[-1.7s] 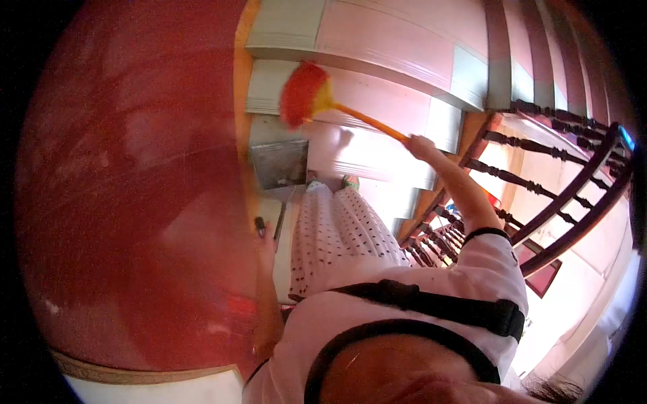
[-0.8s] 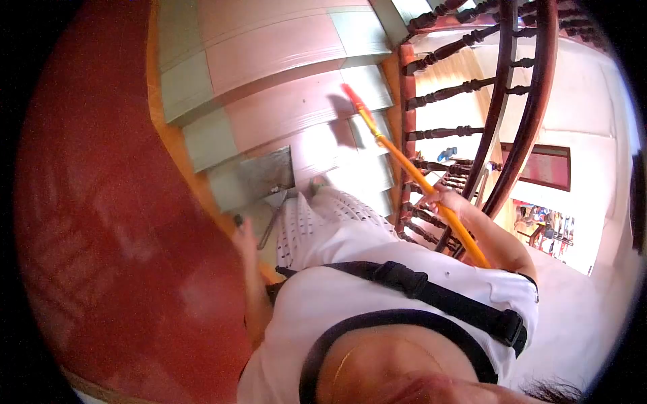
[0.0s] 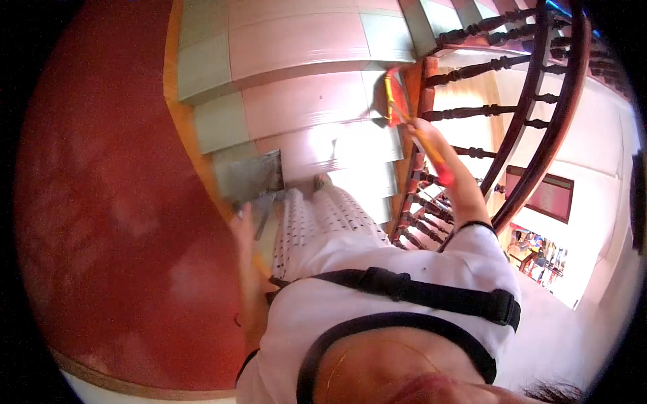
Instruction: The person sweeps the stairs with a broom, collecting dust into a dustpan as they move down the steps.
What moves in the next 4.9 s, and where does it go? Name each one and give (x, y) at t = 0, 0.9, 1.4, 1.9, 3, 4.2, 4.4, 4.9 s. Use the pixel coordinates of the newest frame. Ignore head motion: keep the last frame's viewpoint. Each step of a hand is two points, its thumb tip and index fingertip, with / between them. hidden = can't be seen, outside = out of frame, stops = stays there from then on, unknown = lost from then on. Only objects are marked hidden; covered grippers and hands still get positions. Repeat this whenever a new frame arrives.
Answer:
orange-handled broom with red bristles: (408, 123) (346, 145) (286, 179) (277, 177) (363, 234) (368, 255) (377, 258) (394, 262)
long-handled metal dustpan: (253, 184) (255, 179) (243, 181) (241, 201) (253, 218) (267, 230) (271, 230) (261, 234)
left hand: (246, 204)/(247, 218) (226, 190)/(229, 201) (215, 193)/(215, 204) (214, 233)/(215, 244) (231, 278)/(234, 287) (254, 249)/(254, 255) (253, 246)/(253, 249) (361, 239)/(362, 238)
right hand: (404, 129)/(405, 135) (349, 159)/(353, 159) (322, 207)/(325, 201) (313, 202)/(312, 193) (380, 270)/(379, 259) (378, 269)/(377, 268) (382, 262)/(380, 262) (398, 264)/(393, 263)

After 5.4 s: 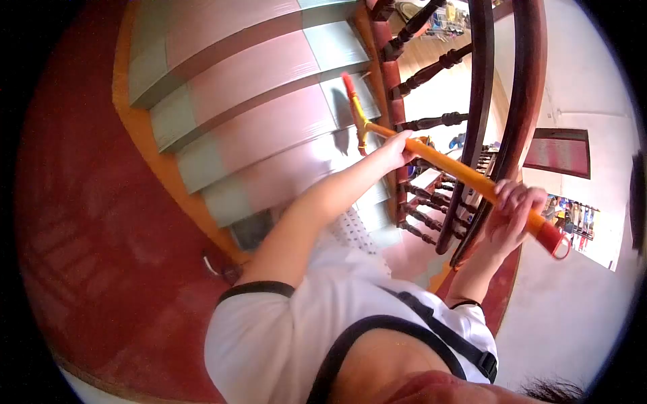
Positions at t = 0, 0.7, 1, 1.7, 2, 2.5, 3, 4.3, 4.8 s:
orange-handled broom with red bristles: (420, 149) (402, 81) (385, 96) (188, 167) (157, 169) (149, 184) (164, 183) (203, 176) (319, 141)
left hand: (410, 129)/(413, 135) (392, 81)/(402, 87) (388, 89)/(399, 96) (204, 153)/(210, 150) (170, 156)/(172, 155) (168, 168)/(169, 167) (180, 166)/(183, 169) (203, 169)/(205, 171) (321, 123)/(325, 127)
right hand: (525, 195)/(524, 199) (445, 64)/(453, 68) (445, 86)/(457, 94) (176, 171)/(183, 163) (131, 174)/(131, 170) (128, 205)/(126, 201) (152, 191)/(151, 184) (199, 197)/(200, 191) (360, 183)/(360, 182)

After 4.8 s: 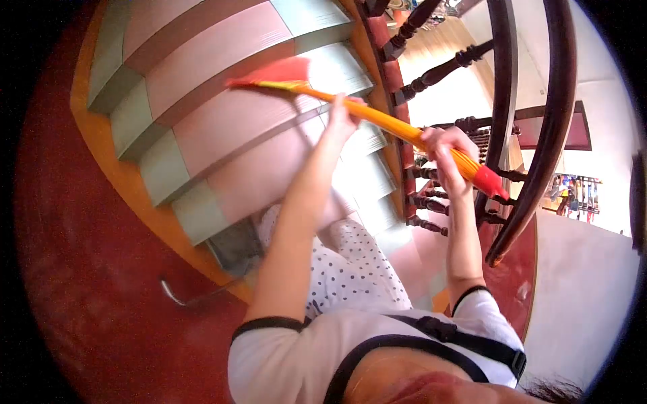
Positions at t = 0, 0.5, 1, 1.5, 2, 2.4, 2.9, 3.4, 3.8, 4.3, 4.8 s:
orange-handled broom with red bristles: (354, 107) (347, 168) (186, 259) (267, 314) (448, 213) (452, 174) (371, 190) (317, 210) (194, 298) (193, 306) (195, 316)
left hand: (345, 93)/(350, 98) (330, 140)/(335, 144) (188, 211)/(196, 211) (274, 255)/(279, 260) (444, 187)/(443, 191) (438, 157)/(439, 161) (353, 172)/(354, 173) (328, 179)/(327, 182) (202, 255)/(203, 259) (206, 269)/(206, 269) (205, 282)/(208, 279)
right hand: (441, 149)/(438, 149) (431, 216)/(428, 213) (242, 352)/(248, 355) outside (487, 265)/(489, 263) (513, 210)/(512, 212) (419, 210)/(426, 208) (289, 260)/(299, 256) (184, 354)/(183, 353) (183, 358)/(178, 352) (191, 364)/(188, 359)

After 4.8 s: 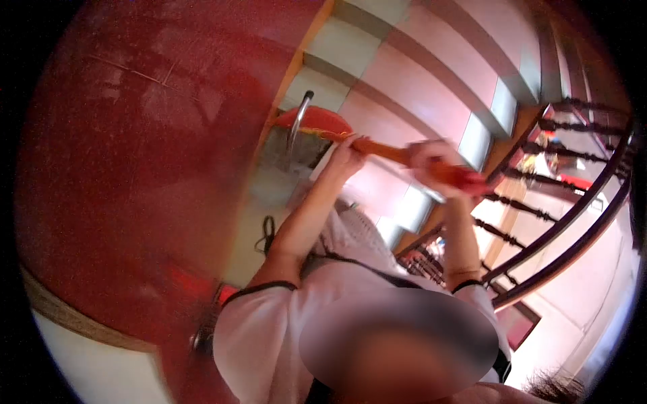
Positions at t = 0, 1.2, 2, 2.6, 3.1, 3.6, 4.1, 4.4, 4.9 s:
orange-handled broom with red bristles: (366, 145) (428, 167) (403, 207) (380, 184) (455, 231) (411, 233) (401, 243) (402, 254) (371, 212)
long-handled metal dustpan: (302, 155) (302, 155) (302, 155) (302, 155) (302, 155) (308, 146) (309, 151) (307, 160) (296, 183)
left hand: (357, 134)/(361, 136) (404, 150)/(408, 151) (386, 304)/(376, 302) (374, 323)/(371, 322) (301, 232)/(299, 226) (331, 111)/(316, 106) (311, 172)/(303, 179) (289, 201)/(283, 207) (285, 203)/(280, 207)
right hand: (414, 176)/(420, 171) (465, 212)/(465, 205) (410, 249)/(404, 243) (380, 211)/(381, 204) (449, 255)/(452, 249) (404, 288)/(405, 278) (393, 250)/(394, 251) (400, 282)/(399, 278) (365, 208)/(365, 209)

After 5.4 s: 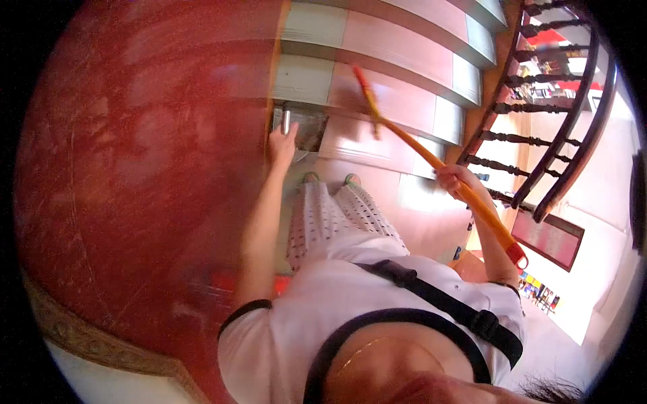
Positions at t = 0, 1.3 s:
orange-handled broom with red bristles: (414, 146) (391, 124)
right hand: (443, 169)/(440, 171) (430, 155)/(423, 125)

